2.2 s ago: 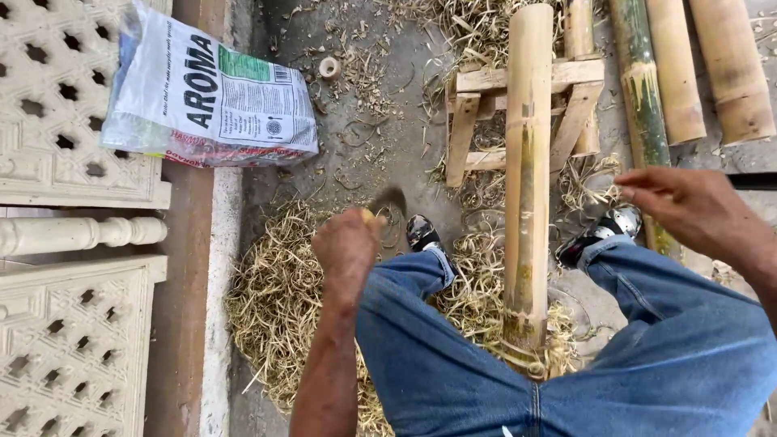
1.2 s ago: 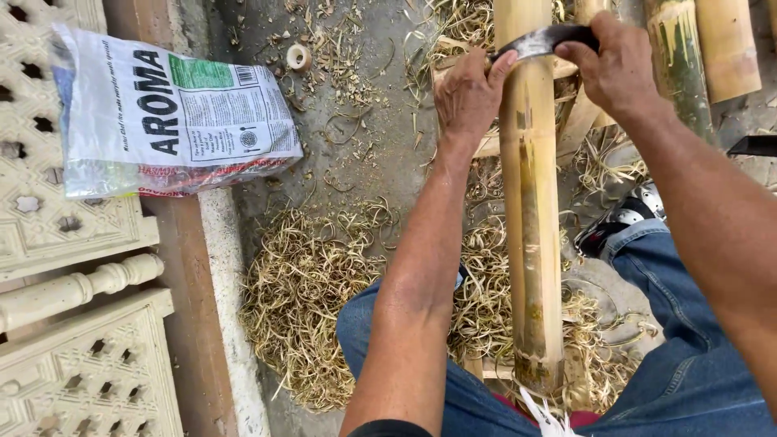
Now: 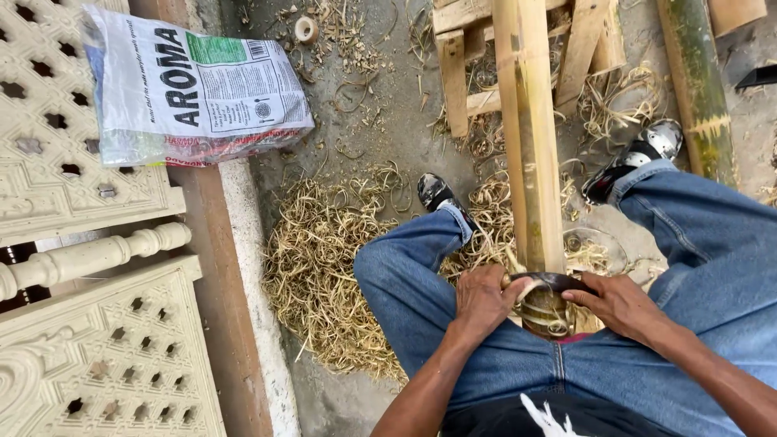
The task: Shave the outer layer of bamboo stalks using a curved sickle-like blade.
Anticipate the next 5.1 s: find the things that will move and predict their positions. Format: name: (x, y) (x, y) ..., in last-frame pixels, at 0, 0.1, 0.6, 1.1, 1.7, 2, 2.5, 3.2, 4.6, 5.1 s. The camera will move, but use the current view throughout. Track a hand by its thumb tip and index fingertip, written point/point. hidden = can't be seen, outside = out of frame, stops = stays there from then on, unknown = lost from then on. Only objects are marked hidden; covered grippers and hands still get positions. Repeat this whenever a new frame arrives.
curved sickle blade: (544, 280) (539, 255) outside (547, 141) (523, 168) outside (511, 65) (526, 268) (520, 192) (502, 148)
left hand: (529, 278)/(505, 283) (522, 257)/(495, 266) (497, 19)/(478, 28) (523, 160)/(503, 162) (502, 182)/(486, 188) (475, 24)/(463, 32) (487, 83)/(471, 93) (502, 267)/(486, 264) (497, 201)/(482, 200) (481, 158)/(471, 161)
right hand: (569, 280)/(580, 282) (566, 258)/(575, 261) (541, 1)/outside (568, 146)/(578, 149) (551, 174)/(565, 172) (528, 2)/outside (539, 68)/(555, 67) (553, 276)/(563, 274) (544, 193)/(563, 200) (526, 148)/(538, 148)

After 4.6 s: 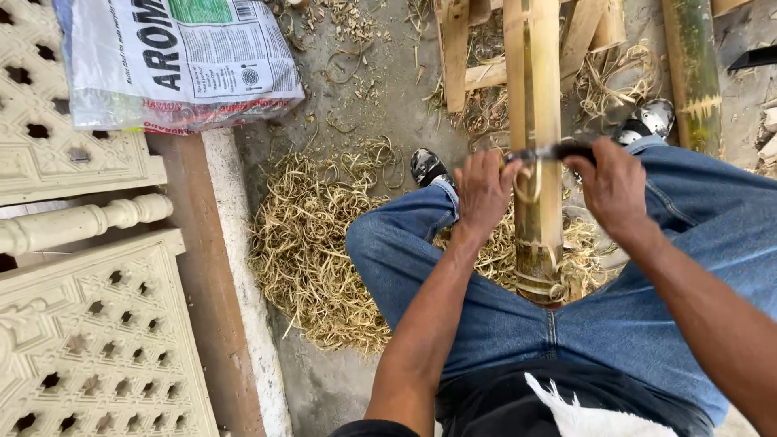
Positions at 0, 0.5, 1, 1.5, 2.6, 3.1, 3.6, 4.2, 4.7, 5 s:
curved sickle blade: (541, 153) (524, 106) outside (531, 133) outside (548, 100) (545, 214) (546, 194) (546, 217) (546, 222)
left hand: (518, 162)/(501, 162) (501, 118)/(489, 123) outside (506, 147)/(494, 151) outside (523, 117)/(502, 115) (523, 219)/(507, 223) (524, 216)/(507, 217) (527, 231)/(509, 229) (527, 243)/(509, 239)
right hand: (567, 154)/(586, 162) (552, 104)/(564, 106) outside (558, 131)/(581, 140) unknown

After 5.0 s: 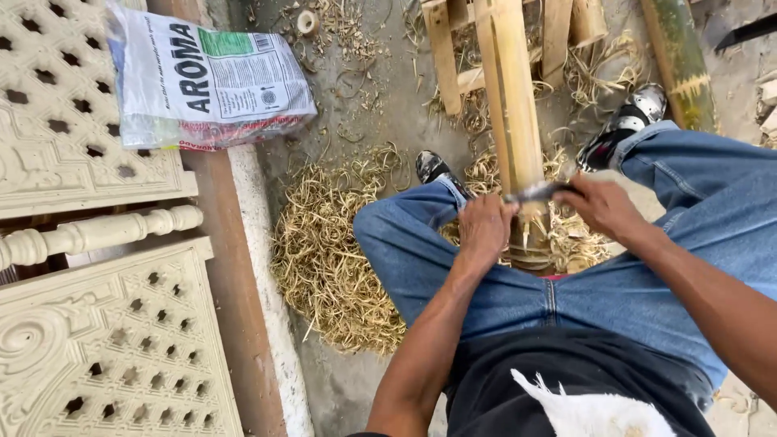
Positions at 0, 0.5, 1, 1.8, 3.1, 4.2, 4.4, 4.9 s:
curved sickle blade: (537, 193) (531, 185) (531, 182) (516, 165) (335, 152) (346, 154) (357, 150) (509, 76)
pale partly shaved bamboo stalk: (511, 97) (511, 97) (511, 97) (511, 97) (511, 97) (502, 88) (509, 89) (497, 73)
left hand: (518, 212)/(502, 212) (513, 205)/(497, 207) (507, 201)/(491, 209) (474, 206)/(468, 215) (350, 207)/(367, 209) (361, 210)/(374, 217) (365, 205)/(379, 214) (476, 100)/(463, 120)
right hand: (555, 204)/(566, 202) (556, 201)/(564, 196) (559, 195)/(576, 193) (579, 186)/(584, 183) (583, 240)/(597, 239) (497, 178)/(526, 159) (508, 176)/(532, 161) (550, 58)/(562, 41)

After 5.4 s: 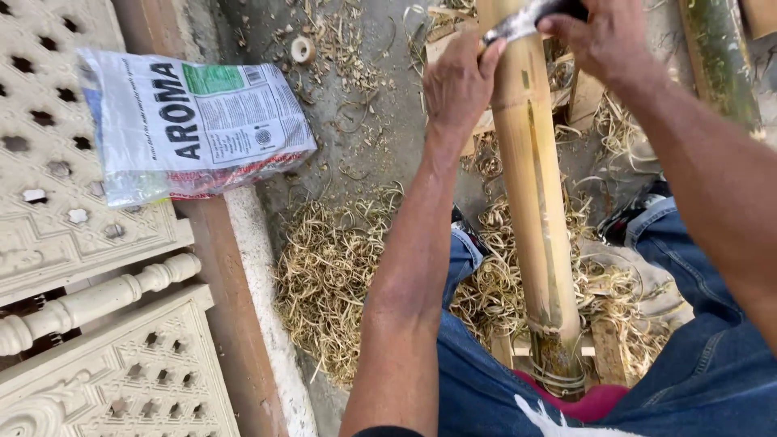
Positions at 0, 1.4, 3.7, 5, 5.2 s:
curved sickle blade: (522, 21) (563, 159) (530, 77) (523, 91) (522, 93)
left hand: (501, 46)/(479, 58) (541, 182)/(522, 171) (514, 96)/(491, 89) (496, 56)/(481, 65) (506, 105)/(487, 98)
right hand: (544, 29)/(555, 16) (590, 165)/(598, 160) unknown

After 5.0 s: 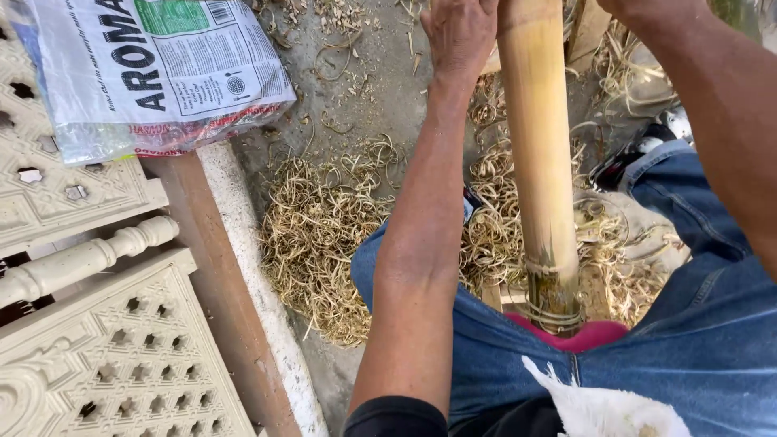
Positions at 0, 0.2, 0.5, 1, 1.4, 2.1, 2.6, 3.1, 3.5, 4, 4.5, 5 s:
curved sickle blade: (530, 29) (529, 31) (553, 123) (555, 235) (561, 246) (562, 240) (561, 272) (560, 266) (560, 272) (559, 209) (462, 175) (430, 183)
left hand: outside/(480, 5) (510, 48)/(487, 42) (530, 146)/(506, 139) (530, 241)/(514, 239) (538, 255)/(519, 245) (537, 258)/(517, 259) (539, 287)/(519, 288) (540, 279)/(523, 275) (542, 284)/(523, 279) (537, 235)/(518, 229) (452, 247)/(459, 255) (434, 253)/(451, 253)

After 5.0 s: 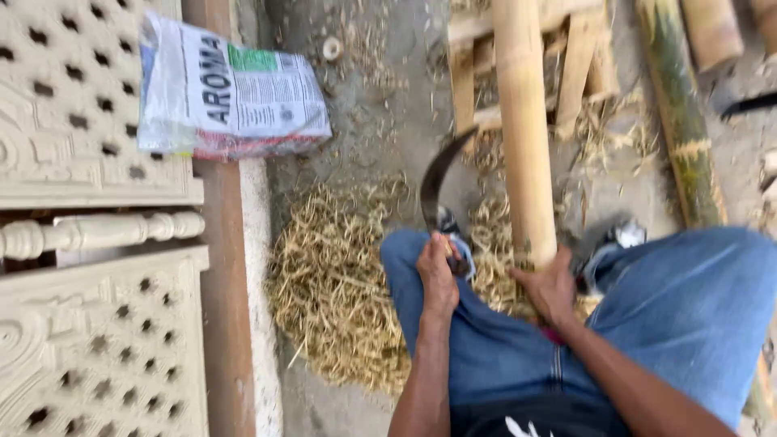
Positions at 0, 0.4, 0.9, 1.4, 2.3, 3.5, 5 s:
curved sickle blade: (437, 174) (452, 209) (538, 183) (551, 251) (548, 243) (552, 244) (360, 201)
left hand: (434, 234)/(449, 239) (442, 263)/(454, 270) (517, 193)/(500, 202) (538, 244)/(518, 247) (529, 248)/(513, 251) (531, 250)/(515, 241) (406, 249)/(396, 253)
right hand: (508, 267)/(556, 250) (512, 291)/(534, 269) (567, 180)/(579, 159) (567, 243)/(580, 243) (571, 252)/(574, 244) (569, 243)/(584, 247) (527, 292)/(533, 279)

